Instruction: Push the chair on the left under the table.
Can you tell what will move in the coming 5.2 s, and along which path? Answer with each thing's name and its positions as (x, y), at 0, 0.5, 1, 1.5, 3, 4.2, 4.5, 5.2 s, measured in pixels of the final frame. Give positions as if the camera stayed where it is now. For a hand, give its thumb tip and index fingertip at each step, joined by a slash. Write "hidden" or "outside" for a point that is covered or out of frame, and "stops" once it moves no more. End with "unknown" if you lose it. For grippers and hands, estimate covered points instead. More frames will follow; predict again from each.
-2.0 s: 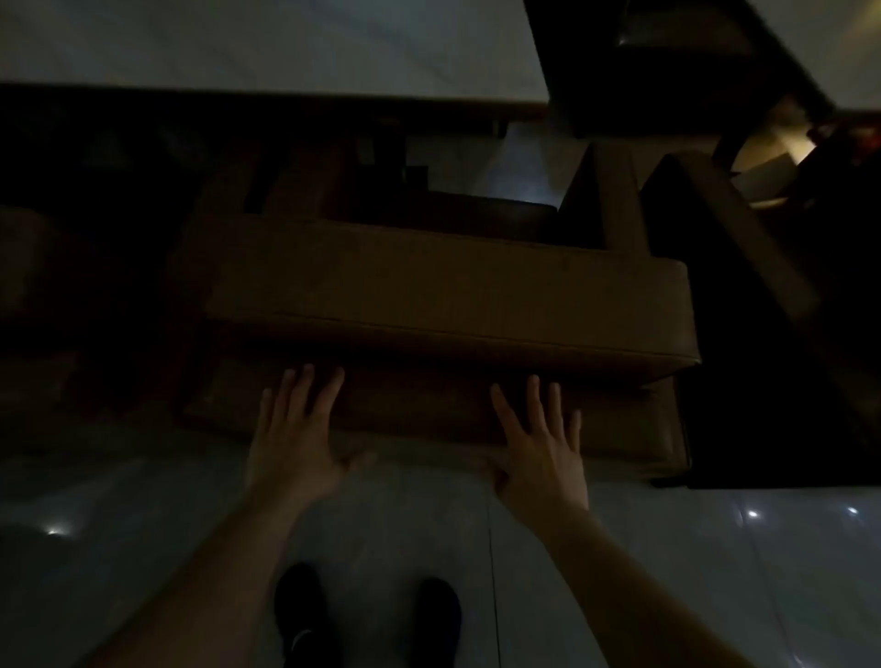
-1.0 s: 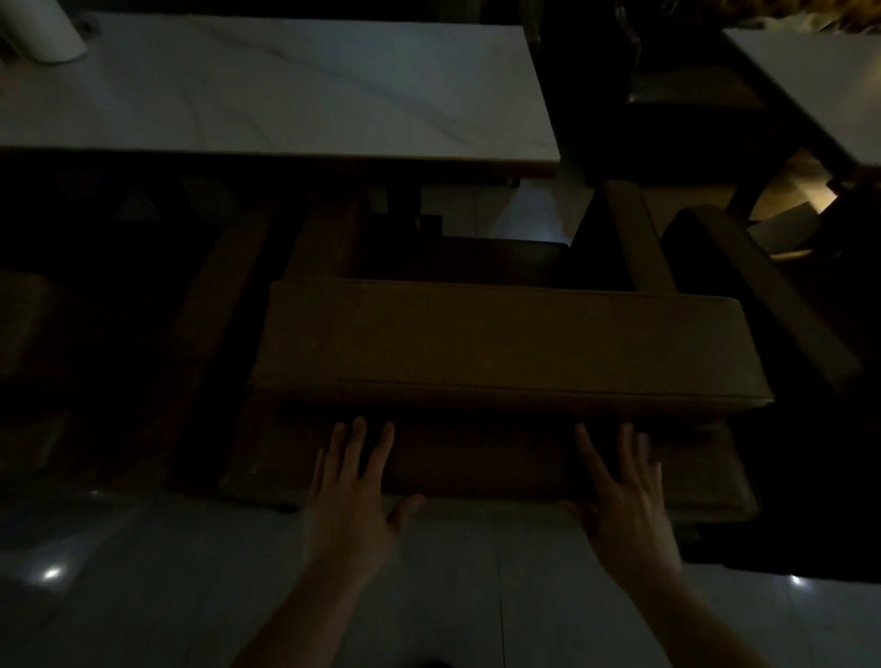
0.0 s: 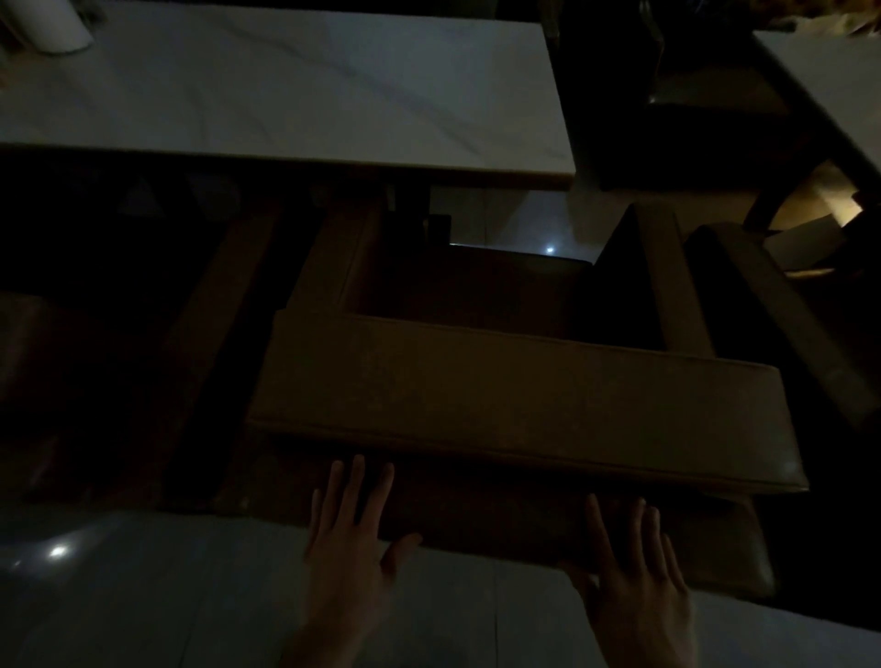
brown leather armchair: (523, 402) (530, 379) (613, 375) stops
brown leather armchair: (826, 386) (826, 386) (826, 386) (826, 386) (826, 386) (826, 386) outside outside
left hand: (415, 532)/(387, 474) (429, 514)/(400, 447) (430, 595)/(404, 479) outside/(608, 564) unknown
right hand: (565, 544)/(594, 526) (576, 527)/(609, 472) (615, 636)/(651, 531) outside unknown

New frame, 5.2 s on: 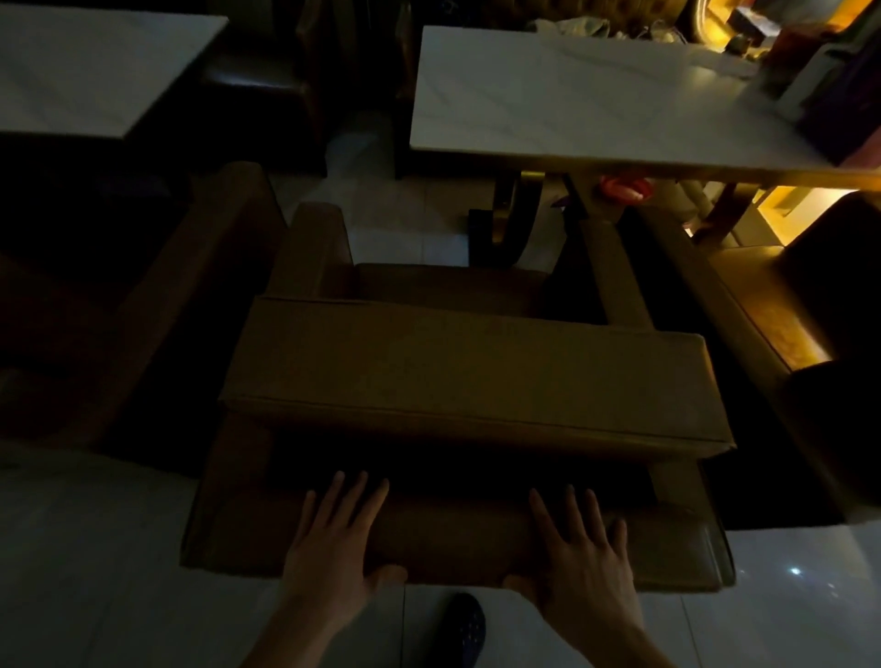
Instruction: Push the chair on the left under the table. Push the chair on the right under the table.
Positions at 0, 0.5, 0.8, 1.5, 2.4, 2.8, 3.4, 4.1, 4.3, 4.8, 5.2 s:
brown leather armchair: (475, 375) (474, 330) (472, 291) (720, 323) stops
brown leather armchair: (798, 337) (798, 337) (798, 337) (798, 337) (798, 337) (798, 337) (798, 337) (798, 337) outside outside outside
left hand: (412, 561)/(381, 470) (420, 487)/(393, 412) (426, 425)/(400, 361) (434, 442)/(404, 369) outside outside outside outside outside outside outside
right hand: (500, 575)/(537, 487) (503, 498)/(533, 421) (502, 433)/(528, 366) (540, 455)/(564, 377) outside outside outside outside outside outside outside

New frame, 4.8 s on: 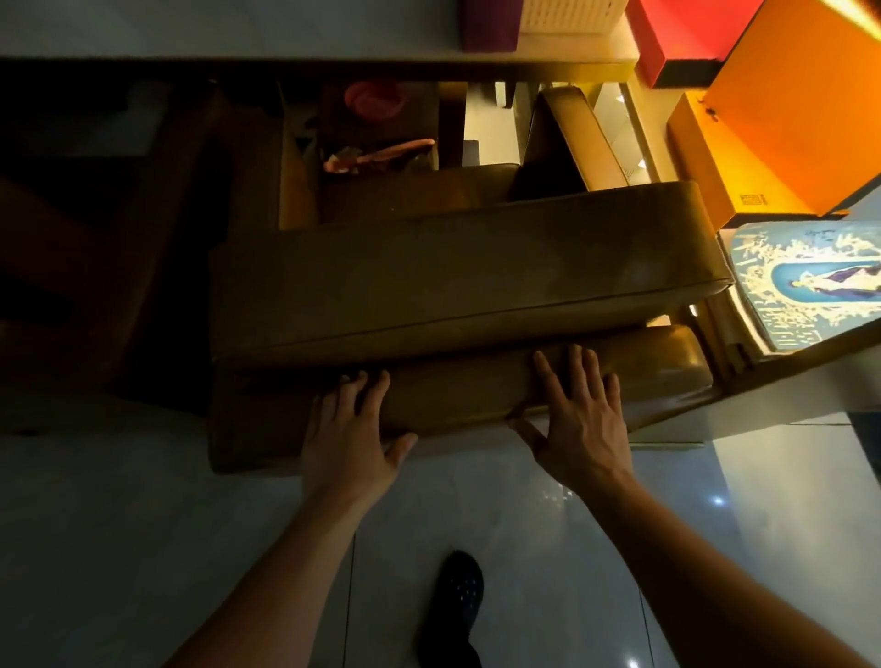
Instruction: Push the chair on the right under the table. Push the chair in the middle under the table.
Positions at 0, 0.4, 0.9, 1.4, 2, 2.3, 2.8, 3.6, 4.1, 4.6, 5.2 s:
brown leather armchair: (468, 282) (469, 335) (467, 374) (473, 302) (464, 229) (466, 240) (470, 246) (472, 265) (492, 265) stops
left hand: (415, 428)/(381, 368) (376, 523)/(344, 452) (344, 581)/(320, 507) (372, 436)/(348, 382) (383, 334)/(357, 291) (379, 353)/(353, 309) (378, 358)/(354, 312) (377, 356)/(355, 310) (366, 360)/(349, 302) (167, 386)/(170, 314) outside
right hand: (508, 417)/(545, 349) (477, 524)/(521, 448) (448, 597)/(497, 503) (465, 444)/(504, 377) (467, 341)/(500, 284) (464, 358)/(498, 302) (465, 365)/(498, 307) (466, 363)/(499, 305) (461, 366)/(499, 300) (277, 380)/(340, 309) outside

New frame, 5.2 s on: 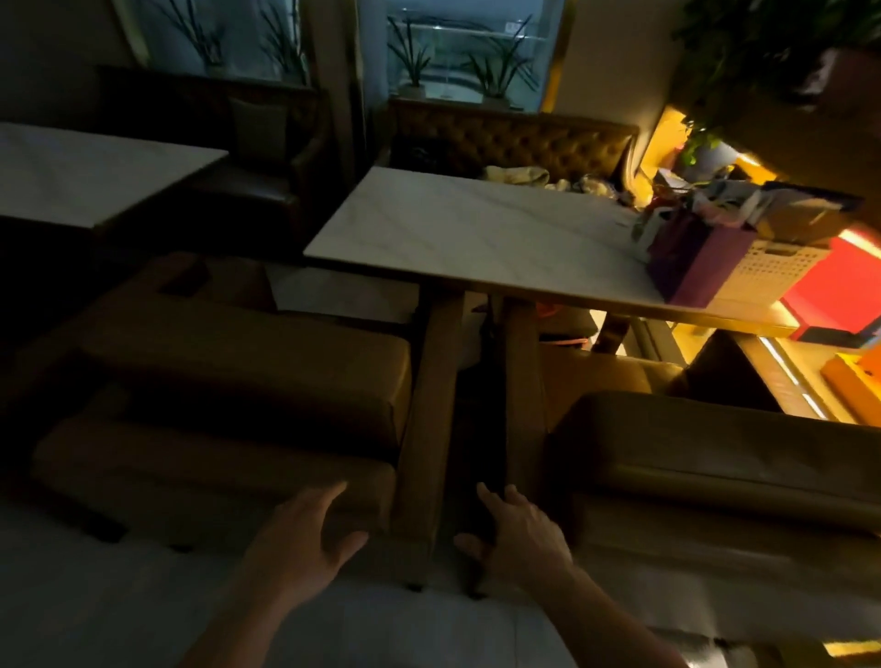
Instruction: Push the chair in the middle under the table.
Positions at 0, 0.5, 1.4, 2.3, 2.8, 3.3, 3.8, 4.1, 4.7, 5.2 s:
brown leather armchair: (83, 331) (83, 331) (83, 331) (83, 331) (83, 331) (83, 331) (83, 331) (83, 331) (83, 331) (17, 348)
brown leather armchair: (248, 379) (248, 379) (242, 351) (254, 341) outside stops
left hand: (367, 530)/(344, 474) (231, 473)/(219, 421) (193, 476)/(209, 417) (207, 462)/(218, 406) (91, 416)/(102, 372) outside outside outside outside outside
right hand: (456, 538)/(479, 477) (312, 496)/(346, 436) (290, 505)/(335, 443) (297, 489)/(343, 428) (186, 458)/(243, 406) outside outside outside outside outside

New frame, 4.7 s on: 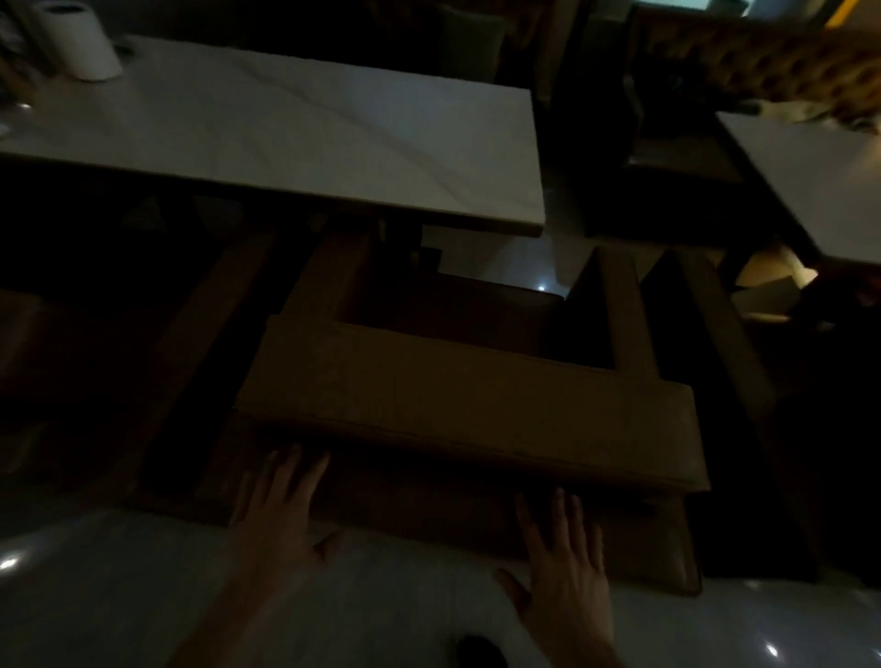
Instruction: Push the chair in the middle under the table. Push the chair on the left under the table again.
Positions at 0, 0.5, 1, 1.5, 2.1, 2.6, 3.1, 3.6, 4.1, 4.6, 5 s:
brown leather armchair: (475, 406) (480, 393) (480, 430) (493, 430) (493, 393) (496, 399) (494, 394) (497, 397) (499, 399) (479, 392) (517, 388)
left hand: (351, 528)/(323, 446) (356, 521)/(323, 447) (361, 578)/(323, 500) (362, 555)/(339, 498) (352, 524)/(331, 468) (352, 527)/(331, 468) (346, 515)/(327, 456) (345, 512)/(326, 453) (346, 515)/(326, 457) (348, 519)/(326, 451) (416, 568)/(389, 479)
right hand: (492, 557)/(526, 487) (502, 549)/(535, 486) (505, 606)/(549, 527) (479, 578)/(518, 503) (479, 543)/(509, 480) (477, 544)/(508, 481) (475, 540)/(505, 477) (475, 538)/(504, 477) (476, 538)/(504, 478) (477, 536)/(509, 476) (537, 625)/(569, 531)

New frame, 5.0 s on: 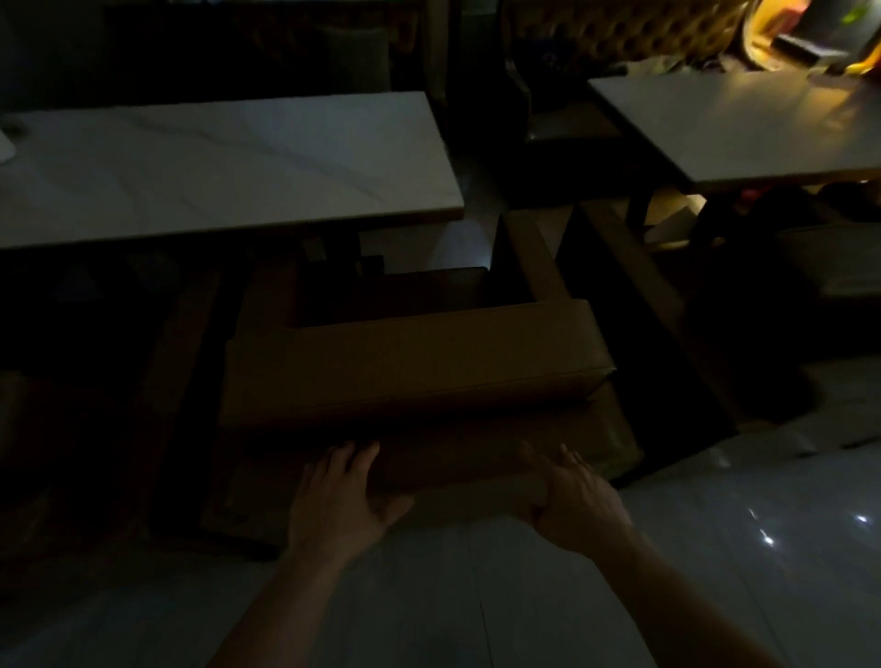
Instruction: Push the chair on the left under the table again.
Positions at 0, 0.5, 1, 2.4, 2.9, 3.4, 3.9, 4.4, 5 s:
brown leather armchair: (771, 303) (771, 303) (771, 303) (755, 289) (768, 300) (759, 313) (762, 295) stops
left hand: (412, 492)/(375, 438) (809, 553)/(716, 454) outside outside/(859, 340) outside/(851, 354) (880, 427)/(837, 377) (848, 399)/(810, 350) stops
right hand: (516, 508)/(525, 436) outside outside outside outside outside outside outside outside

